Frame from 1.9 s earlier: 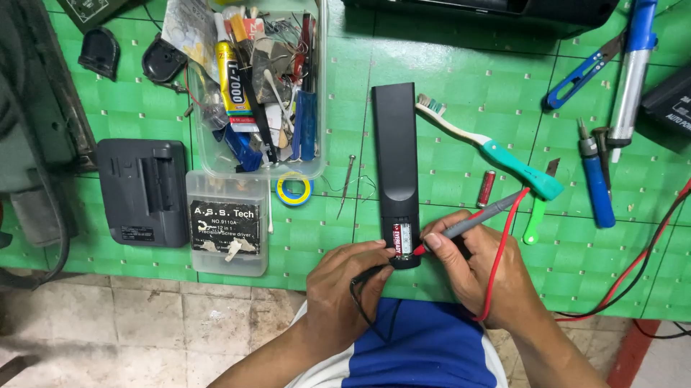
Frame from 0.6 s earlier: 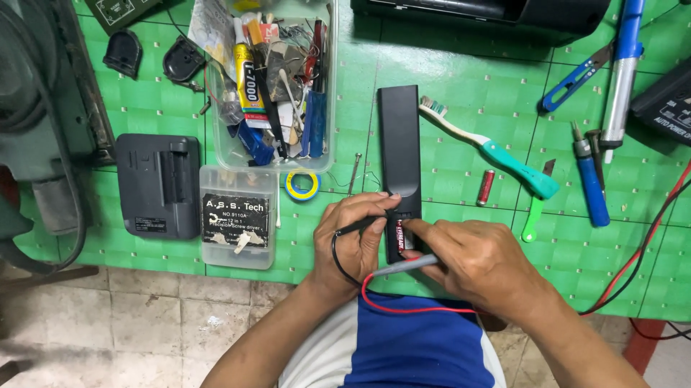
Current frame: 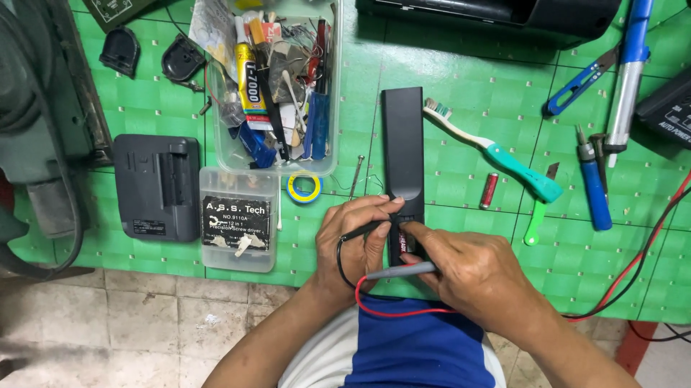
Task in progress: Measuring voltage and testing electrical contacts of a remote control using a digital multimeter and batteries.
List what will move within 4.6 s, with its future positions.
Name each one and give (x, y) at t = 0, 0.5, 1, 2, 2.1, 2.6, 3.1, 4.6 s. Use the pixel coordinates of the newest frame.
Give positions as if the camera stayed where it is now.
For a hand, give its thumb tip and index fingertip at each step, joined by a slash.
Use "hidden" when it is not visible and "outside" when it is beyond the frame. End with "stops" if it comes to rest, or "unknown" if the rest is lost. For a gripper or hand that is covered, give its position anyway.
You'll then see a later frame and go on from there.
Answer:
red and grey multimeter probe: (405, 271) (409, 267) (413, 262) (408, 256) (411, 252) (425, 245) (484, 216) (466, 287)
black multimeter probe: (363, 230) (365, 230) (364, 229) (366, 230) (367, 230) (368, 229) (362, 245) (396, 283)
red AAA battery: (404, 242) (404, 243) (404, 243) (402, 239) (403, 237) (433, 226) (465, 215) (465, 195)
left hand: (385, 222)/(385, 216) (384, 222)/(385, 217) (385, 223)/(387, 217) (383, 223)/(388, 216) (384, 223)/(388, 215) (390, 222)/(390, 220) (388, 237)/(386, 230) (402, 272)/(415, 258)
right hand: (404, 257)/(406, 229) (408, 261)/(407, 231) (415, 263)/(408, 230) (418, 264)/(410, 230) (416, 263)/(413, 226) (416, 250)/(429, 241) (462, 223)/(475, 196) (437, 256)/(441, 252)

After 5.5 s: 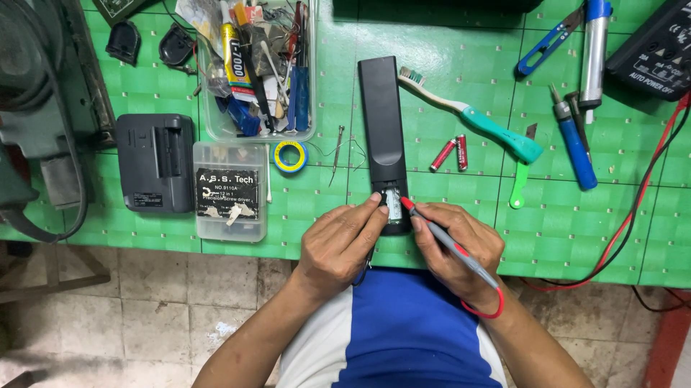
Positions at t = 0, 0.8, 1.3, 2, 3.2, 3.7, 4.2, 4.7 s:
red and grey multimeter probe: (447, 240) (447, 242) (448, 242) (474, 210) (483, 168) stops
black multimeter probe: (373, 235) (372, 237) (373, 237) (328, 226) (339, 189) stops
red AAA battery: (462, 153) (462, 153) (462, 153) (462, 153) (392, 196) (384, 200) (380, 194) (387, 202)
left hand: (378, 221)/(392, 210) (379, 223)/(393, 211) (378, 225)/(394, 212) (332, 213)/(350, 195) (399, 234)/(378, 176) (392, 227)/(377, 173) stops
right hand: (416, 214)/(419, 211) (414, 216)/(417, 212) (414, 214)/(417, 212) (514, 212)/(479, 169) (402, 190)/(391, 185) (387, 191)/(387, 187) (378, 199)/(374, 182) (392, 197)/(389, 187)

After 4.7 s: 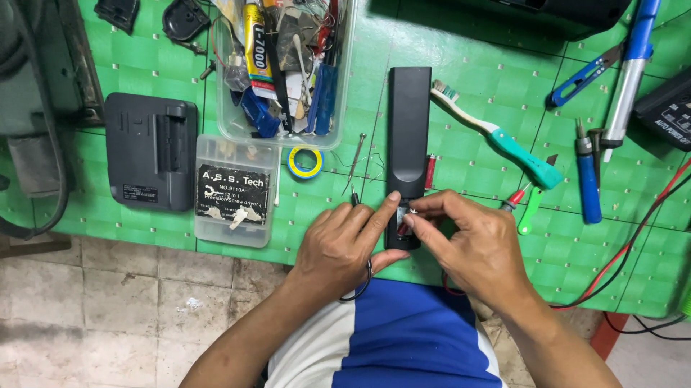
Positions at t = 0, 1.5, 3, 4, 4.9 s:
red AAA battery: (430, 172) (430, 172) (430, 172) (434, 176) (412, 225)
right hand: (412, 218)/(411, 209) (400, 219)/(401, 217) (408, 220)/(405, 215) (429, 187)/(435, 170) (417, 261)/(410, 249)

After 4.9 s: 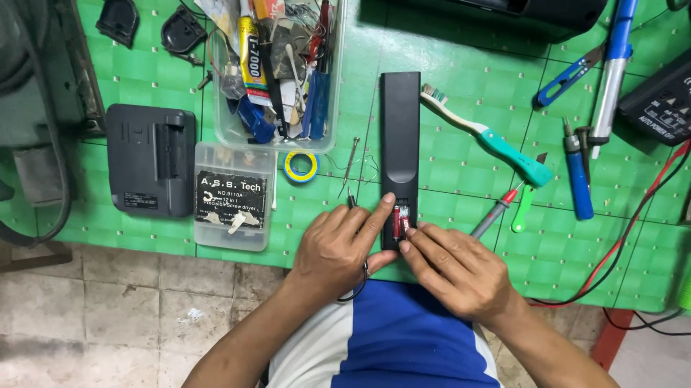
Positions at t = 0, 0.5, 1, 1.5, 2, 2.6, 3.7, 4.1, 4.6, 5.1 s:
black remote control: (401, 162) (401, 163) (399, 162) (400, 162) (401, 162) (397, 163) (435, 200) (425, 226) (420, 222) (420, 222)
red and grey multimeter probe: (491, 217) (491, 217) (491, 217) (491, 217) (491, 217) (491, 217) (491, 217) (491, 217) (491, 217) (520, 216)
black multimeter probe: (351, 203) (351, 202) (351, 201) (353, 201) (352, 201) (351, 250) (346, 280) (350, 263) (362, 229) (385, 202)
red AAA battery: (406, 224) (403, 221) (405, 222) (405, 220) (432, 167) stops
left hand: (403, 251)/(390, 196) (409, 259)/(393, 193) (406, 253)/(397, 194) (406, 254)/(397, 193) (407, 251)/(396, 195) (362, 260)/(375, 231) (369, 291)/(378, 268) (372, 261)/(378, 242) (376, 222)/(367, 215) (400, 196)/(397, 149)
right hand: (412, 259)/(404, 247) (404, 247)/(404, 235) (408, 239)/(418, 218) (408, 241)/(422, 219) (414, 222)/(421, 225) (373, 244)/(426, 207) (519, 195)/(508, 184) (468, 180)/(438, 168) (509, 194)/(497, 166) (499, 242)/(478, 222)

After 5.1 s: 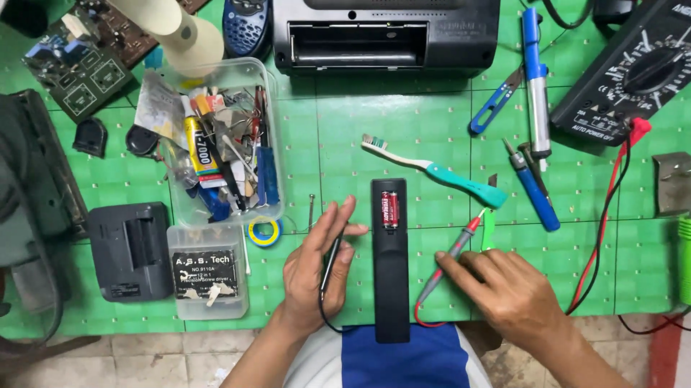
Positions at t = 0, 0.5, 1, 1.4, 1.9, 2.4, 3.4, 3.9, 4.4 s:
red and grey multimeter probe: (450, 255) (500, 272) (502, 240) (481, 223) (470, 230) (463, 231) (429, 231) (316, 203) (300, 213)
black multimeter probe: (331, 259) (323, 256) (332, 250) (336, 254) (338, 248) (341, 250) (308, 287) (289, 299) (281, 304)
thin metal precision screwdriver: (311, 212) (311, 212) (311, 212) (311, 212) (311, 212) (311, 212) (311, 212) (312, 231) hidden
left hand: (348, 249)/(333, 208) (334, 283)/(339, 212) (348, 244)/(351, 229) (358, 249)/(361, 235) (352, 245)/(362, 233) (358, 244)/(366, 235) (312, 291)/(333, 273) (293, 299)/(310, 279) (293, 293)/(309, 271)
right hand: (465, 271)/(441, 254) (479, 262)/(500, 257) (469, 243)/(461, 230) (453, 232)/(448, 225) (433, 236)/(432, 227) (428, 235)/(424, 225) (405, 211)/(393, 193) (304, 213)/(325, 190) (316, 211)/(305, 200)

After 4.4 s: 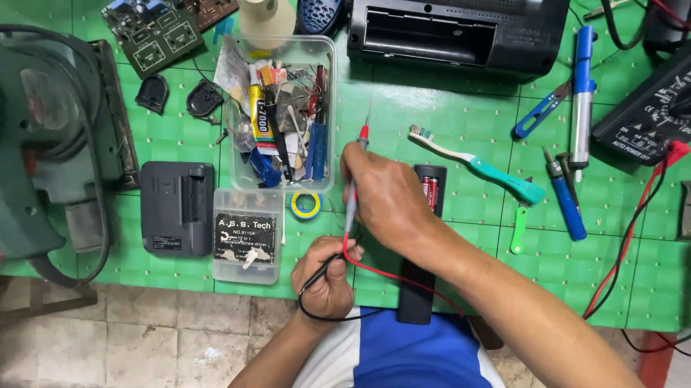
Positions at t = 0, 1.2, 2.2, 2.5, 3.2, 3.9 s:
red and grey multimeter probe: (354, 185) (507, 234) (508, 234) (503, 237) (491, 236) (489, 236)
black multimeter probe: (322, 271) (391, 219) (395, 225) stops
left hand: (336, 261)/(349, 245) (414, 212)/(416, 209) (420, 216)/(422, 213) stops
right hand: (358, 190)/(350, 178) (468, 211)/(483, 215) (469, 213)/(482, 215) (466, 214)/(478, 217) (453, 216)/(462, 216) (453, 218)/(462, 214)

